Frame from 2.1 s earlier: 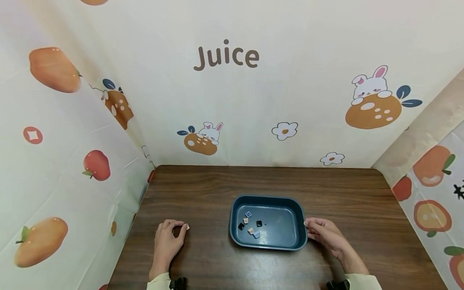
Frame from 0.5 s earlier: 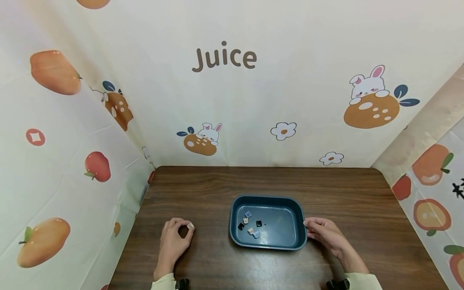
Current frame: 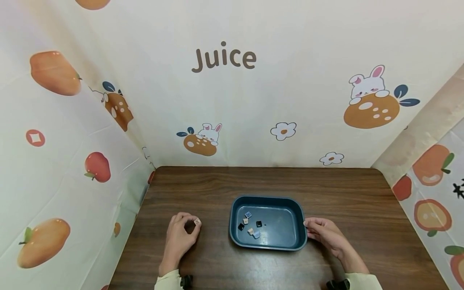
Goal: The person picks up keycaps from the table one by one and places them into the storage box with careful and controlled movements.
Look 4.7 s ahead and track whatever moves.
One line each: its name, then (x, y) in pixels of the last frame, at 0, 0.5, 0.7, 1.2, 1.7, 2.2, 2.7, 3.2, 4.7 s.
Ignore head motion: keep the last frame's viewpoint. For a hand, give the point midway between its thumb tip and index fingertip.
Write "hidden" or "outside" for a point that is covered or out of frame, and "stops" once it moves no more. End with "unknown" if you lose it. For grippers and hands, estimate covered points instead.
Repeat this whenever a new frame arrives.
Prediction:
beige keycap: (197, 222) (204, 218) (208, 218) (215, 216) (222, 214) (230, 212) (235, 213) (241, 214) (252, 220)
left hand: (198, 224) (205, 221) (210, 220) (216, 219) (224, 216) (232, 215) (238, 215) (244, 217) (256, 223)

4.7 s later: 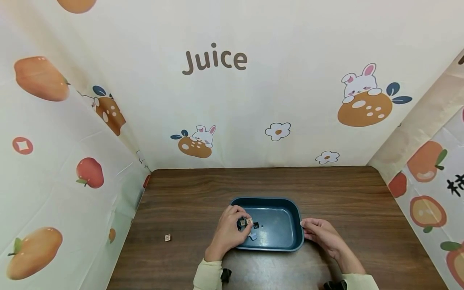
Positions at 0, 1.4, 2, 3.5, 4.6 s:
left hand: (252, 224) (205, 222) (181, 232) (167, 240) (166, 242)

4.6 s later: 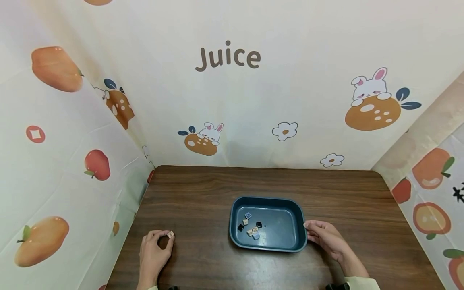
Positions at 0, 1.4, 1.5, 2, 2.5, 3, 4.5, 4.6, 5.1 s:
beige keycap: (170, 234) (193, 223) (194, 222) (202, 219) (214, 217) (222, 216) (237, 217) (237, 217) (242, 217)
left hand: (169, 238) (192, 227) (195, 226) (202, 223) (214, 221) (222, 220) (237, 221) (238, 221) (243, 221)

